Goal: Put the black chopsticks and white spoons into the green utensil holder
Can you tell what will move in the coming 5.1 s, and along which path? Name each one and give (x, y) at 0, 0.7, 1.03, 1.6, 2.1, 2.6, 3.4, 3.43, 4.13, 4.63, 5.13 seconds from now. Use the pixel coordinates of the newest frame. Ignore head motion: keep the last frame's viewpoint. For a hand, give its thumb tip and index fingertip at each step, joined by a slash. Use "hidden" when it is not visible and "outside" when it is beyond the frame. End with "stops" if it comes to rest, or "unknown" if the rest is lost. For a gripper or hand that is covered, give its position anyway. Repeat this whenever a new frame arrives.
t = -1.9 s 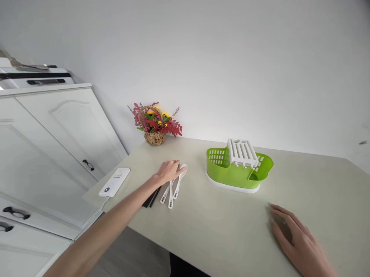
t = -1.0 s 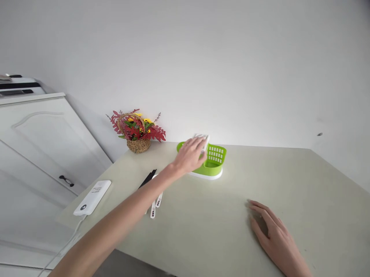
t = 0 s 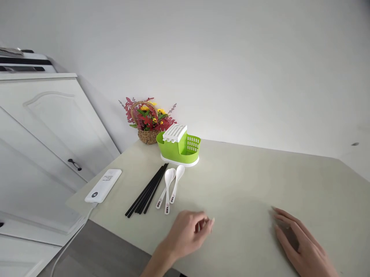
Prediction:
pair of black chopsticks: (155, 190) (155, 190) (155, 190) (155, 190) (155, 190) (155, 190) (152, 188) (152, 188) (152, 179) (152, 177) (150, 177)
pair of black chopsticks: (150, 191) (150, 191) (150, 191) (150, 191) (150, 191) (150, 191) (149, 188) (149, 188) (151, 179) (151, 176) (150, 174)
pair of black chopsticks: (145, 192) (145, 192) (145, 192) (145, 192) (145, 192) (145, 192) (146, 188) (146, 188) (150, 179) (150, 176) (149, 173)
left hand: (212, 221)/(207, 234) (208, 227)/(197, 239) (207, 230)/(197, 241) (198, 223)/(193, 241) (197, 224)/(191, 240) (197, 224)/(193, 239) (137, 219)/(134, 213) (137, 218)/(134, 210) (144, 195)/(142, 186) (146, 193)/(147, 183) (149, 183)/(147, 177)

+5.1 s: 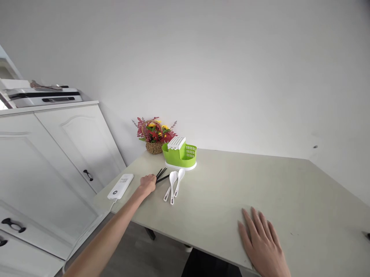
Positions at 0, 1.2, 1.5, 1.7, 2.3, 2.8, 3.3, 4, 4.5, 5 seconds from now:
pair of black chopsticks: (157, 181) (205, 176) (215, 179) (218, 179) (217, 188) (217, 195) (217, 195) (215, 199) stops
pair of black chopsticks: (157, 178) (203, 176) (214, 179) (217, 179) (217, 187) (214, 190) (214, 191) (212, 203) stops
pair of black chopsticks: (156, 178) (203, 176) (214, 179) (217, 179) (216, 186) (214, 190) (214, 191) (212, 203) stops
white spoon: (172, 187) (172, 187) (172, 187) (172, 187) (172, 187) (172, 187) (172, 187) (173, 178) (177, 178) (186, 174)
white spoon: (179, 182) (179, 182) (179, 182) (179, 182) (179, 182) (179, 182) (179, 182) (180, 177) (181, 175) (190, 172)
white spoon: (168, 192) (168, 192) (168, 192) (168, 192) (168, 192) (168, 192) (168, 192) (175, 178) (178, 177) (187, 174)
left hand: (158, 183)/(155, 179) (216, 178)/(207, 192) (226, 182)/(216, 196) (227, 183)/(217, 196) (219, 193)/(212, 197) (206, 212)/(210, 195) (209, 208)/(208, 198) (180, 186)/(171, 178) (178, 183)/(170, 185) (187, 182)/(185, 185)
right hand: (249, 236)/(239, 217) (244, 233)/(243, 213) (242, 231)/(243, 211) (241, 230)/(244, 211) stops

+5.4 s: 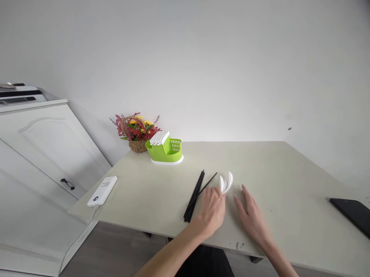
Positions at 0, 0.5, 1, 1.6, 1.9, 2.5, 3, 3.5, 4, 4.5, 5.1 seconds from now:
green utensil holder: (164, 149) (164, 149) (164, 149) (164, 149) (166, 150) (218, 155) stops
pair of black chopsticks: (201, 192) (201, 192) (201, 192) (201, 192) (201, 192) (201, 192) (201, 192) (201, 188) (192, 179) (181, 180) (176, 182)
white spoon: (223, 185) (227, 187) (228, 183) (226, 196) stops
white spoon: (229, 184) (230, 188) (232, 184) (231, 194) stops
white spoon: (225, 185) (228, 187) (229, 184) (222, 201) stops
left hand: (223, 195)/(221, 198) (222, 203)/(223, 198) (226, 197)/(225, 191) (188, 148)/(182, 142) (167, 142)/(165, 137) (229, 143)/(226, 139) (200, 177)/(195, 176) (195, 195)/(193, 197) (187, 191)/(187, 200) (178, 195)/(181, 205) (179, 197)/(182, 200)
right hand: (235, 198)/(241, 186) (232, 182)/(232, 174) (236, 184)/(232, 175) (242, 182)/(239, 175) (242, 182)/(240, 175) (242, 183)/(240, 176) (242, 183)/(240, 177) (241, 184)/(240, 178) (242, 185)/(239, 179) (173, 171)/(178, 181) (169, 180)/(171, 188)

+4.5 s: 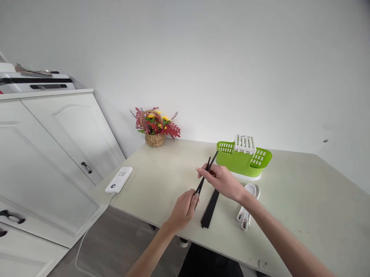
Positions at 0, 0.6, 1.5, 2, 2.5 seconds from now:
pair of black chopsticks: (203, 179) (195, 180) (196, 180) (239, 114) (228, 138)
right hand: (198, 169)/(200, 180) (190, 178)/(192, 186) (195, 164)/(198, 174) (251, 98)/(248, 111) (228, 124)/(232, 130)

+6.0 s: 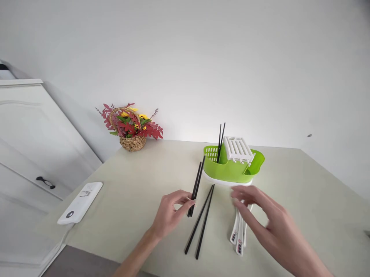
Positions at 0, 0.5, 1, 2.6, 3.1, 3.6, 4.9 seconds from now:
pair of black chopsticks: (197, 187) (192, 193) (194, 193) (218, 143) stops
pair of black chopsticks: (202, 220) (202, 220) (202, 220) (202, 220) (208, 205) (203, 193) (195, 202)
left hand: (195, 200)/(196, 204) (191, 202)/(193, 205) (192, 206)/(195, 207) (193, 206)/(191, 213) (196, 220)/(199, 222) (202, 201)/(204, 205) (190, 177)/(193, 180)
right hand: (239, 205)/(233, 191) (189, 177)/(192, 187) (188, 177)/(191, 185) (251, 193)/(248, 188) (270, 237)/(266, 235) (265, 232)/(259, 229) (198, 212)/(205, 227)

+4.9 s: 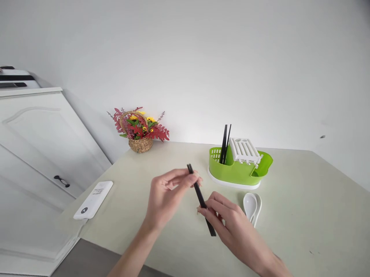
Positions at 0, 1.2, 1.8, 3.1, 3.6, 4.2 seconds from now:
pair of black chopsticks: (201, 200) (220, 141) stops
white spoon: (250, 211) (250, 211) (250, 211) (272, 140) (223, 155) (226, 161)
left hand: (197, 174)/(199, 178) (228, 127)/(223, 128) (193, 165)/(192, 171) (193, 173)/(193, 180) stops

